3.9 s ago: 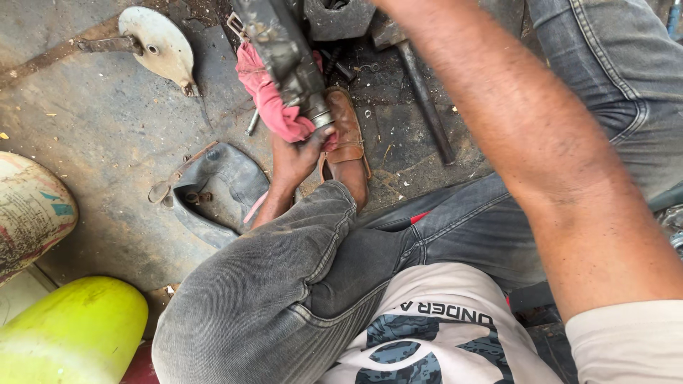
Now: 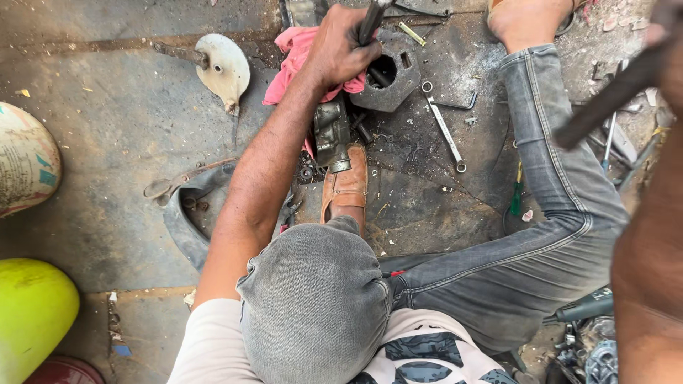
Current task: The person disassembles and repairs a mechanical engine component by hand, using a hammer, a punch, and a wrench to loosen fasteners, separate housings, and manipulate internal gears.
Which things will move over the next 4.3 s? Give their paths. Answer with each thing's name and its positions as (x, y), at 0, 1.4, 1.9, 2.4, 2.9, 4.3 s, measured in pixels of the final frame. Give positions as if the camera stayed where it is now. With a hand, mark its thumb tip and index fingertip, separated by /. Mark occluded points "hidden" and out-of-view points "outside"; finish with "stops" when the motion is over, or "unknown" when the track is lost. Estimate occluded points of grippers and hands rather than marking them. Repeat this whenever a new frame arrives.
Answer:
pink cloth rag: (293, 64) (284, 74) (278, 80) (272, 81) (272, 82) (267, 88)
steel-handled hammer: (635, 75) (457, 58) (412, 58) (470, 88) (555, 132) (398, 57)
blue steel chisel punch: (371, 21) (349, 34) (337, 44) (320, 49) (317, 53) (317, 56)
left hand: (374, 50)/(362, 35) (361, 59)/(351, 25) (348, 58)/(336, 32) (333, 56)/(323, 40) (332, 60)/(321, 56) (329, 70)/(325, 54)
right hand: (552, 18)/outside (452, 89)/(470, 34) (418, 84)/(430, 49) (428, 38)/outside (515, 85)/(543, 66) (421, 115)/(435, 78)

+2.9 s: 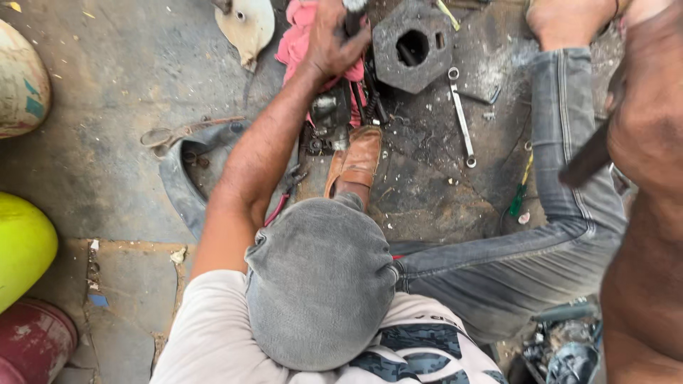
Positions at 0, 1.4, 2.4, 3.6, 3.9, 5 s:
grey metal engine casing with kick lever: (331, 101) (331, 101) (331, 101) (331, 101) (331, 101) (291, 82)
pink cloth rag: (299, 41) (288, 48) (330, 59) (315, 62) (289, 85) (356, 78)
steel-handled hammer: (608, 133) (441, 36) (453, 162) (437, 183) (425, 166) (425, 166)
blue steel chisel punch: (353, 16) (358, 17) hidden (378, 141) (415, 170) (355, 129)
left hand: (367, 27)/(357, 21) (366, 36)/(366, 17) (332, 27)/(325, 26) (342, 104)/(343, 101) (347, 92)/(289, 61) (274, 109)/(244, 96)
right hand: (579, 78)/(611, 63) (456, 99)/(480, 62) (434, 183)/(444, 179) (426, 135)/(419, 139) (458, 170)/(451, 172) (363, 151)/(357, 156)

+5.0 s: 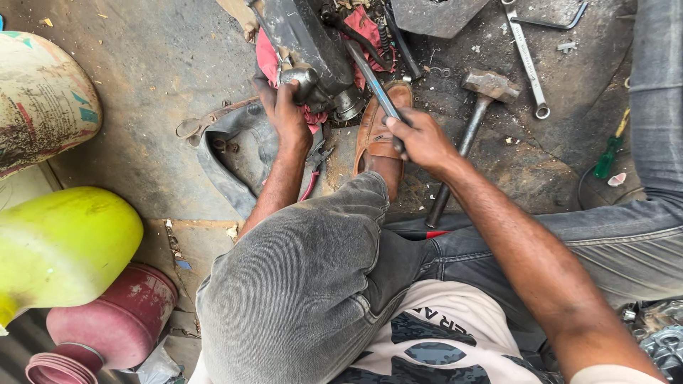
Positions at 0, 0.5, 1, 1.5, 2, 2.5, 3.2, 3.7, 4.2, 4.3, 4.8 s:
grey metal engine casing with kick lever: (307, 45) (307, 50) (306, 55) (295, 61) (297, 67) (302, 68) (330, 55) (335, 40) (304, 73) (311, 72) (362, 62)
pink cloth rag: (357, 34) (357, 34) (357, 34) (357, 34) (357, 34) (357, 34) (357, 34) (357, 34) (333, 88) (343, 75) (298, 40)
blue steel chisel punch: (379, 94) (363, 87) (361, 92) (351, 97) (358, 83) (350, 81) (426, 108) (427, 129) stops
left hand: (290, 83)/(260, 70) (294, 56)/(268, 47) (282, 65)/(267, 54) (265, 81)/(257, 61) (265, 81)/(259, 62) (271, 76)/(260, 65) (296, 54)/(272, 44) (291, 21)/(263, 13) (262, 72)/(244, 39) (262, 67)/(251, 31) (329, 62)/(331, 30)
right hand: (389, 121)/(385, 125) (374, 119)/(371, 125) (369, 124)/(376, 130) (371, 135)/(382, 135) (373, 113)/(382, 107) (363, 111)/(368, 115) (440, 141)/(450, 131) (429, 126)/(443, 117) (338, 68)/(347, 38) (352, 69)/(363, 56) (406, 79)/(419, 75)

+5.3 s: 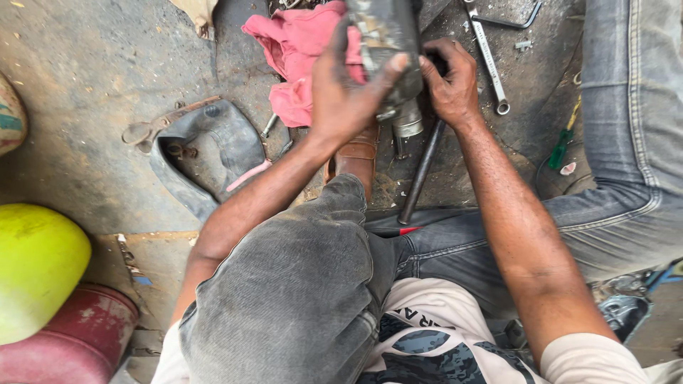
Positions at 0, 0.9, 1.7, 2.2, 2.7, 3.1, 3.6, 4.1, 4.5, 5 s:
grey metal engine casing with kick lever: (386, 43) (432, 10) (435, 19) (443, 15) (437, 27) (399, 17) (356, 2) (360, 1) (355, 2) (352, 1)
pink cloth rag: (299, 55) (299, 55) (272, 85) (301, 47) (344, 28) (356, 16) outside outside outside outside
steel-handled hammer: (432, 144) (432, 144) (432, 144) (432, 144) (432, 144) (432, 144) (413, 129) (444, 115) (437, 75) (446, 98)
left hand: (403, 62)/(365, 20) (468, 64)/outside (354, 51)/(335, 19) (354, 33)/(347, 51) (432, 54)/(400, 73) (401, 61)/(386, 71) (337, 55)/(321, 41) (333, 55)/(334, 36) (335, 52)/(324, 32) (331, 47)/(322, 35)
right hand: (417, 58)/(427, 49) (457, 88)/(473, 44) (484, 65)/(518, 12) (483, 62)/(519, 11) (417, 82)/(454, 42) (442, 95)/(482, 62) (396, 144)/(414, 136) (421, 133)/(430, 125) (415, 102)/(429, 95) (416, 112)/(431, 110)

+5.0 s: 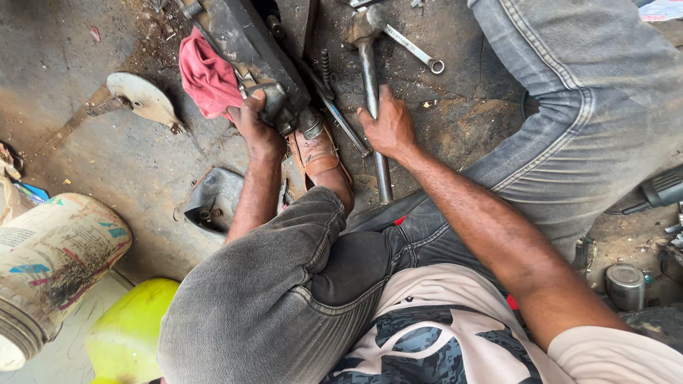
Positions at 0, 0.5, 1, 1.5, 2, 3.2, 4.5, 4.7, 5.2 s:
grey metal engine casing with kick lever: (252, 55) (253, 53) (248, 62) (249, 66) (248, 71) (242, 76) (237, 97) stops
pink cloth rag: (208, 75) (207, 70) (200, 73) (195, 78) (194, 75) (185, 90) (177, 105) stops
steel-handled hammer: (371, 87) (385, 85) (378, 89) stops
left hand: (251, 99)/(246, 92) (250, 96)/(249, 93) (239, 102)/(253, 91) (236, 107)/(252, 97) (232, 104)/(247, 93) (219, 122)/(230, 107) (223, 122)/(206, 90) stops
right hand: (361, 109)/(376, 100) (386, 114)/(401, 101) (326, 88)/(344, 53) (322, 65)/(334, 59) (324, 62)/(332, 67) (313, 82)/(327, 62) (305, 105)/(318, 80) (305, 105)/(319, 82) (306, 96)/(318, 75)

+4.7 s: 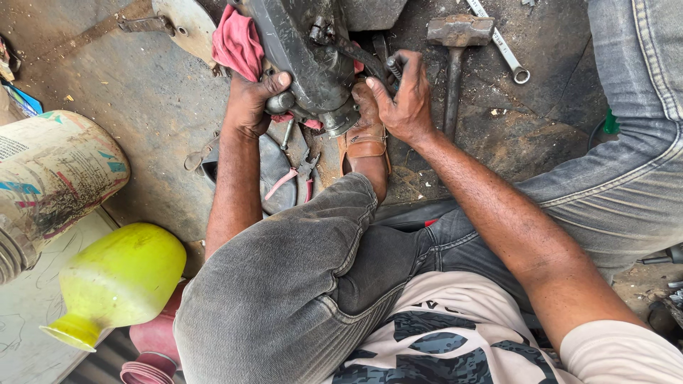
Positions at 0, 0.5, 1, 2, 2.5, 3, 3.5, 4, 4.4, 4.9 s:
grey metal engine casing with kick lever: (304, 53) (306, 55) (323, 54) (349, 55) (397, 40) (395, 32) (394, 29) (389, 35) (392, 35) (376, 40)
pink cloth rag: (237, 45) (237, 45) (246, 37) (290, 44) (312, 63) (316, 58) (311, 56) (303, 67) (306, 77) (311, 87)
left hand: (287, 78)/(272, 36) (290, 80)/(268, 38) (308, 68)/(291, 42) (317, 45)/(310, 41) (352, 58)/(345, 61) (349, 54)/(335, 72) (341, 46)/(331, 66) (335, 63)/(341, 79) (338, 81)/(337, 78) (375, 115)/(357, 97)
right hand: (371, 81)/(393, 59) (374, 71)/(394, 52) (376, 75)/(392, 60) (389, 75)/(403, 65) (411, 68)/(407, 63) (408, 76)/(405, 90) (411, 63)/(400, 85) (414, 66)/(405, 81) (418, 62)/(413, 80) (418, 67)/(409, 87)

